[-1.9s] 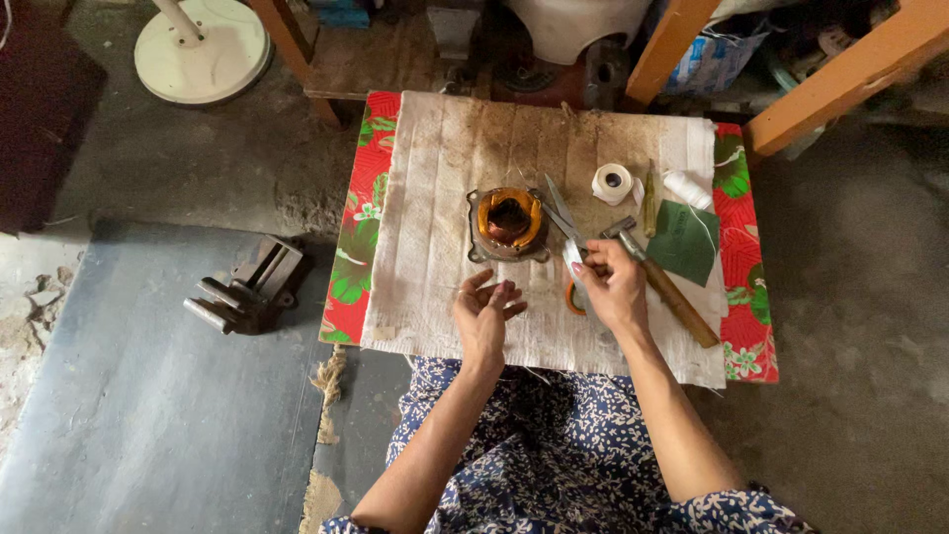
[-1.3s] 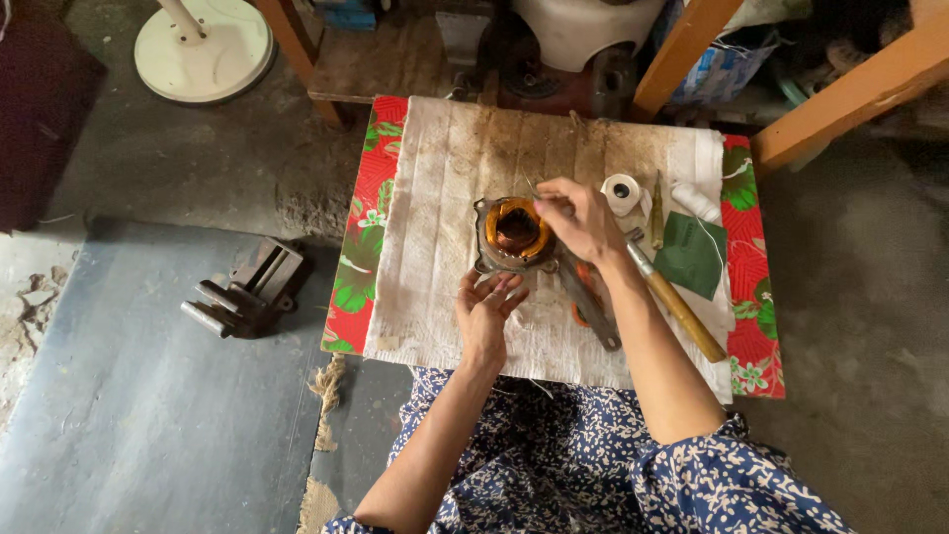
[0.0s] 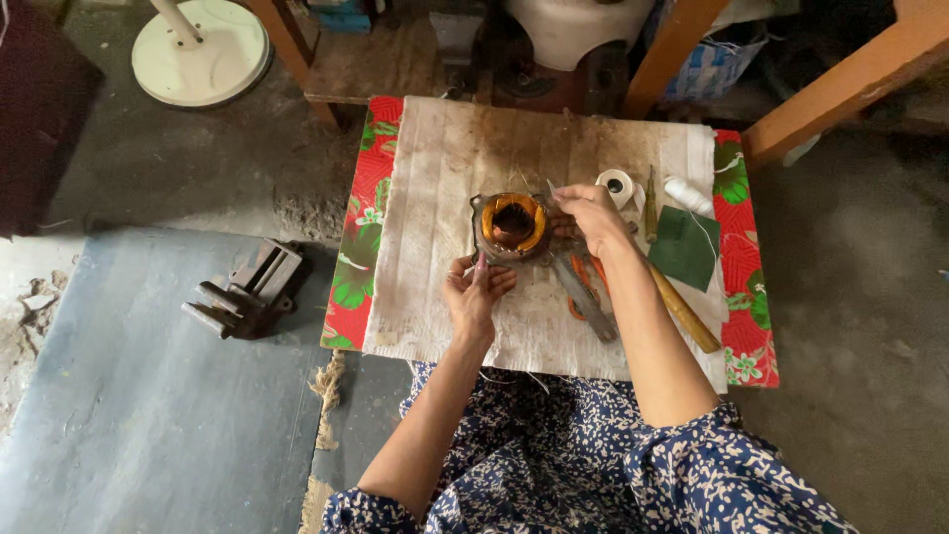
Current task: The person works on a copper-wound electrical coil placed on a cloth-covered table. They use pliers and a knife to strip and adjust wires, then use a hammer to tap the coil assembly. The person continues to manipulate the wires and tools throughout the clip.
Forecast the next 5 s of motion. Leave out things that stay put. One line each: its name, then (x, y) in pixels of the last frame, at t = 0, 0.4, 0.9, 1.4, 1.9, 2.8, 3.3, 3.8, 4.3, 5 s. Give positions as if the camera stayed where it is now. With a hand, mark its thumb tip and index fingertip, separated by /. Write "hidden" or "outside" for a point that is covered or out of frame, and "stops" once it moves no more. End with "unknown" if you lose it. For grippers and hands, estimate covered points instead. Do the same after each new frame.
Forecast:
flat metal knife: (581, 295) (581, 295) (581, 295) (581, 295) (575, 275) (542, 256) (532, 258) (525, 264) (517, 294) (527, 258)
left hand: (481, 254)/(484, 258) (468, 232)/(474, 231) (468, 229)/(478, 230) (465, 224)/(476, 227) (456, 271)/(476, 266) (453, 260)/(486, 244) (451, 257)/(485, 243) (451, 268)/(481, 251) (438, 305)/(468, 284) (451, 261)/(479, 246)
right hand: (558, 200)/(550, 197) (577, 215)/(570, 220) (573, 234)/(564, 239) (574, 231)/(566, 234) (564, 285)/(586, 266) (546, 259)/(539, 241) (539, 260)/(530, 247) (535, 268)/(523, 254) (532, 296)/(523, 283) (533, 261)/(529, 249)

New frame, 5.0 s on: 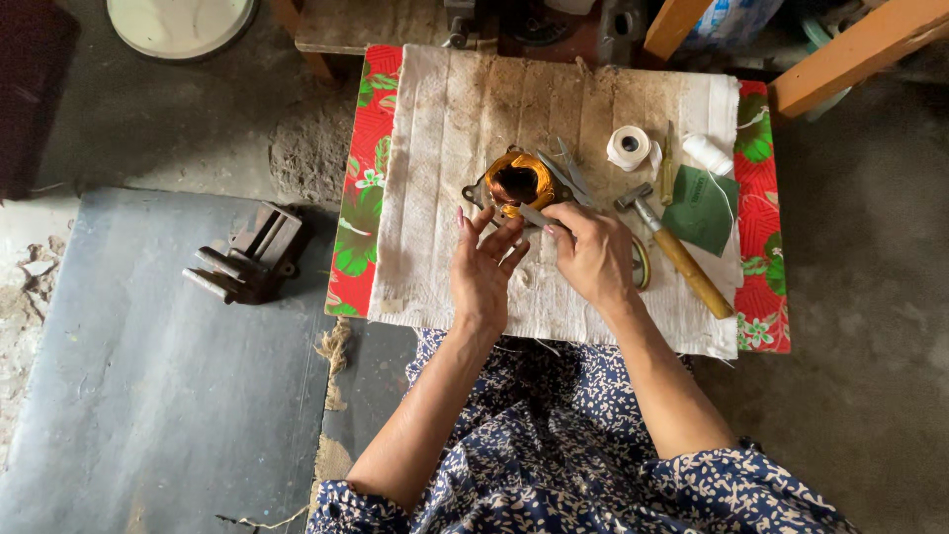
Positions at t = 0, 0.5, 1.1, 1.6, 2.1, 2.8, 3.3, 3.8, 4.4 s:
flat metal knife: (543, 221) (537, 225) (535, 233) (532, 257) (546, 222) (537, 229) (537, 237) (534, 253) (549, 221)
left hand: (462, 225)/(492, 209) (462, 228)/(492, 211) (462, 236)/(492, 217) (455, 261)/(487, 240) (456, 228)/(485, 211) (460, 231)/(491, 216) (458, 238)/(494, 222) (454, 256)/(490, 238) (455, 233)/(486, 214)
right hand: (551, 226)/(547, 212) (547, 231)/(541, 215) (548, 238)/(540, 224) (548, 262)/(537, 247) (558, 227)/(552, 213) (546, 234)/(541, 219) (549, 245)/(542, 229) (549, 260)/(541, 244) (560, 230)/(556, 213)

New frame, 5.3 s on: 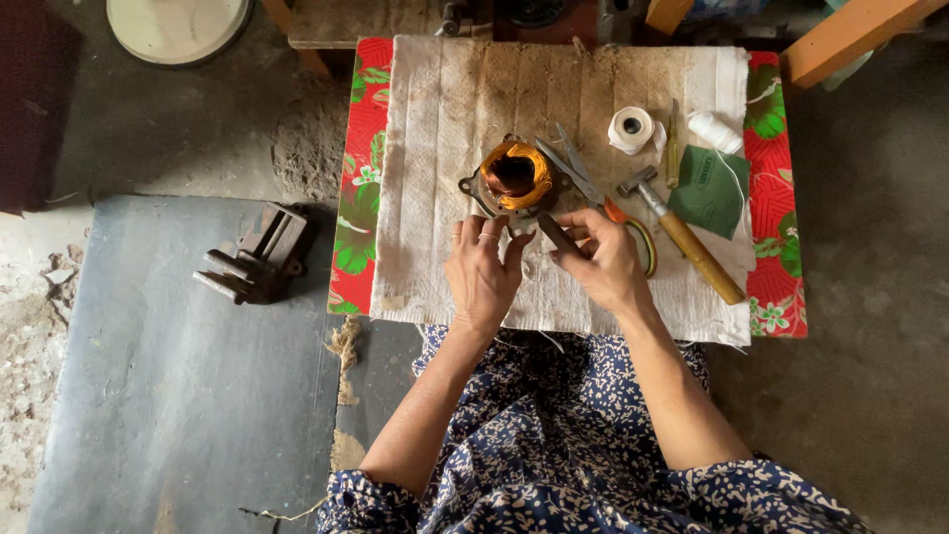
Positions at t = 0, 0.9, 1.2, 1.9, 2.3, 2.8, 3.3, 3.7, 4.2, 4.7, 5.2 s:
flat metal knife: (560, 237) (537, 227) (538, 224) (539, 225) (541, 223) (536, 223) (538, 225) (541, 244) (571, 253) (556, 224) (542, 227)
left hand: (519, 238)/(506, 216) (517, 236)/(513, 231) (512, 223)/(501, 219) (504, 218)/(506, 173) (505, 219)/(504, 174) (519, 226)/(508, 177) (520, 232)/(507, 180) (521, 256)/(506, 202) (528, 251)/(496, 214) (520, 242)/(506, 212) (502, 227)/(505, 220)
right hand: (555, 256)/(557, 227) (538, 237)/(530, 231) (540, 235)/(534, 228) (548, 236)/(535, 230) (544, 233)/(534, 229) (548, 234)/(536, 227) (549, 238)/(536, 225) (539, 254)/(533, 246) (573, 268)/(569, 247) (555, 241)/(559, 222) (547, 241)/(548, 224)

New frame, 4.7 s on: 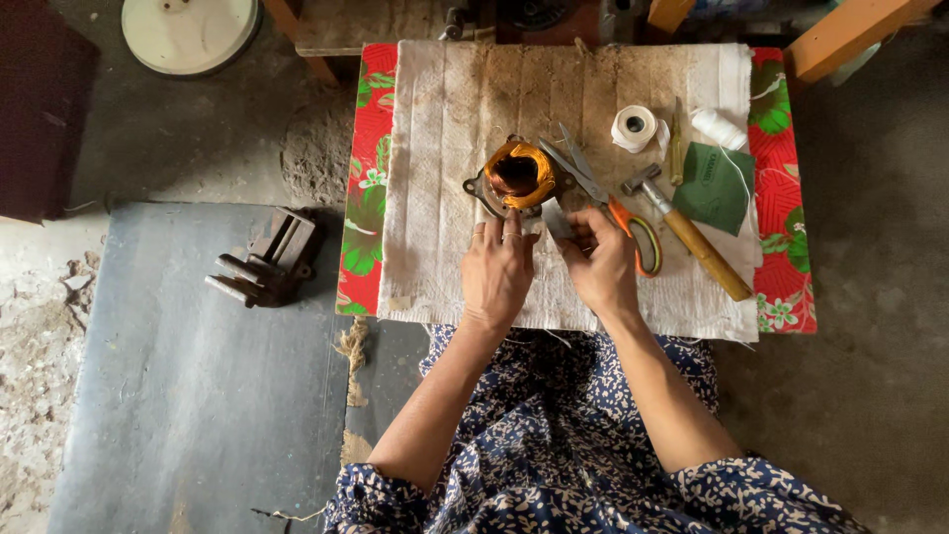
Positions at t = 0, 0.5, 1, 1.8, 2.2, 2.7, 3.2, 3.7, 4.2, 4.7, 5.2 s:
flat metal knife: (559, 224) (546, 227) (542, 220) (540, 221) (533, 218) (534, 221) (530, 239) (538, 243) (553, 206) (554, 215) (563, 215)
left hand: (524, 242)/(510, 212) (506, 227)/(510, 220) (449, 220)/(493, 207) (455, 225)/(491, 201) (464, 223)/(489, 198) (458, 230)/(489, 202) (454, 252)/(487, 221) (446, 259)/(479, 229) (436, 231)/(462, 218) (512, 231)/(511, 218) (511, 230)/(518, 241)
right hand: (559, 241)/(562, 222) (550, 241)/(551, 223) (550, 231)/(548, 211) (543, 224)/(543, 211) (550, 228)/(539, 212) (551, 232)/(538, 214) (547, 250)/(535, 230) (558, 250)/(546, 232) (567, 213)/(557, 200) (564, 223)/(558, 210) (564, 221)/(565, 213)

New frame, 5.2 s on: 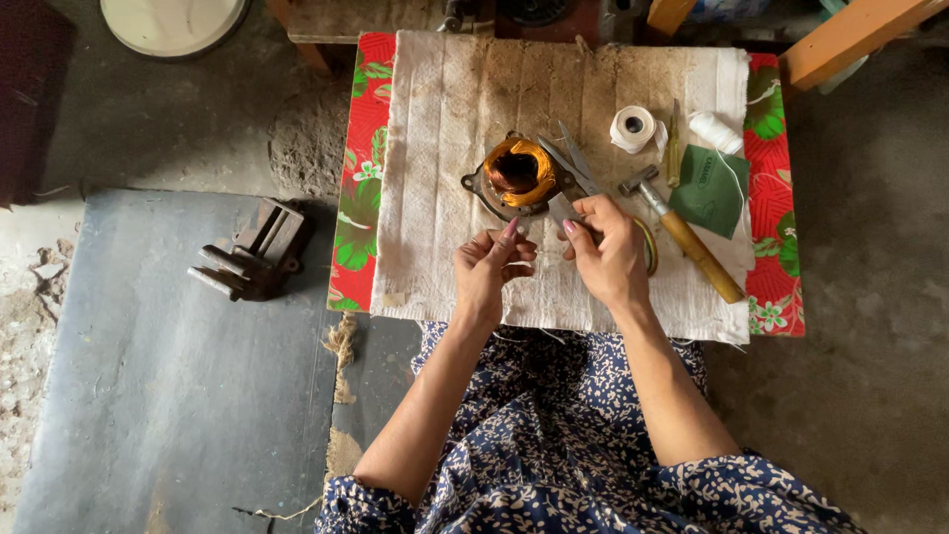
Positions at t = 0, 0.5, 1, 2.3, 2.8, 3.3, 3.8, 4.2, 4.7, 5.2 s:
flat metal knife: (566, 215) (558, 228) (538, 220) (530, 210) (533, 210) (536, 213) (564, 227) (533, 213) (528, 206) (530, 205)
left hand: (513, 229)/(519, 240) (518, 233)/(520, 242) (519, 232)/(504, 219) (525, 222)/(522, 224) (528, 225)/(523, 229) (483, 245)/(482, 240) stops
right hand: (567, 221)/(568, 213) (552, 242)/(552, 219) (547, 232)/(539, 226) (537, 218)/(528, 189) (540, 214)/(528, 194) (536, 214)/(534, 199) (560, 235)/(564, 209) (528, 217)/(530, 192) (526, 210)/(527, 193) (527, 209)/(531, 193)

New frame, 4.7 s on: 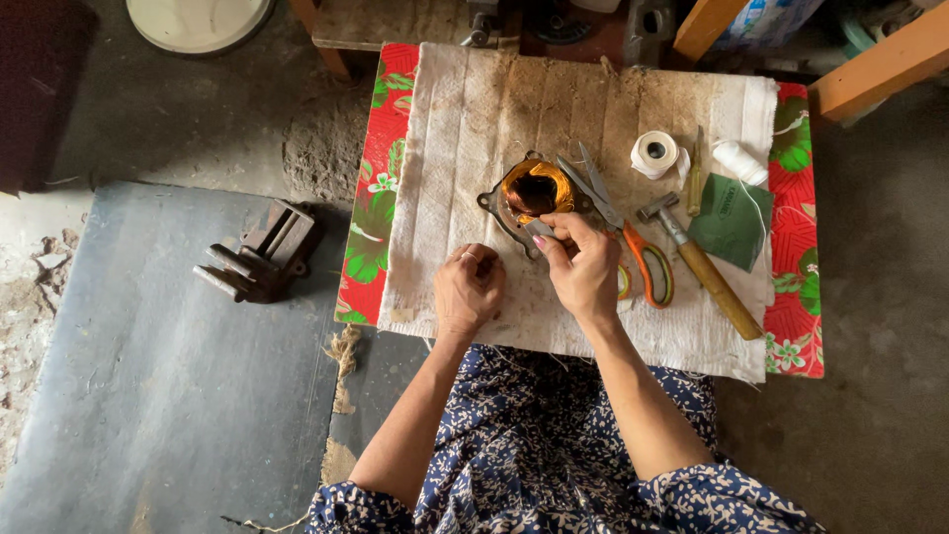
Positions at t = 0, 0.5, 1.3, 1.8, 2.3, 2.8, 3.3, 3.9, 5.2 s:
flat metal knife: (544, 231) (547, 230) (552, 227) (562, 227) (630, 264) (576, 232) (556, 225) (559, 221) (606, 197)
left hand: (498, 265)/(493, 258) (497, 264)/(493, 258) (497, 265)/(493, 258) (499, 264)/(493, 257) (500, 261)/(495, 256) (542, 239)/(521, 216) stops
right hand: (542, 235)/(544, 218) (543, 234)/(548, 219) (548, 228)/(550, 220) (558, 229)/(562, 218) (617, 215)/(627, 198) (564, 240)/(575, 217) (543, 228)/(553, 213) (547, 222)/(552, 213) (597, 209)/(607, 194)

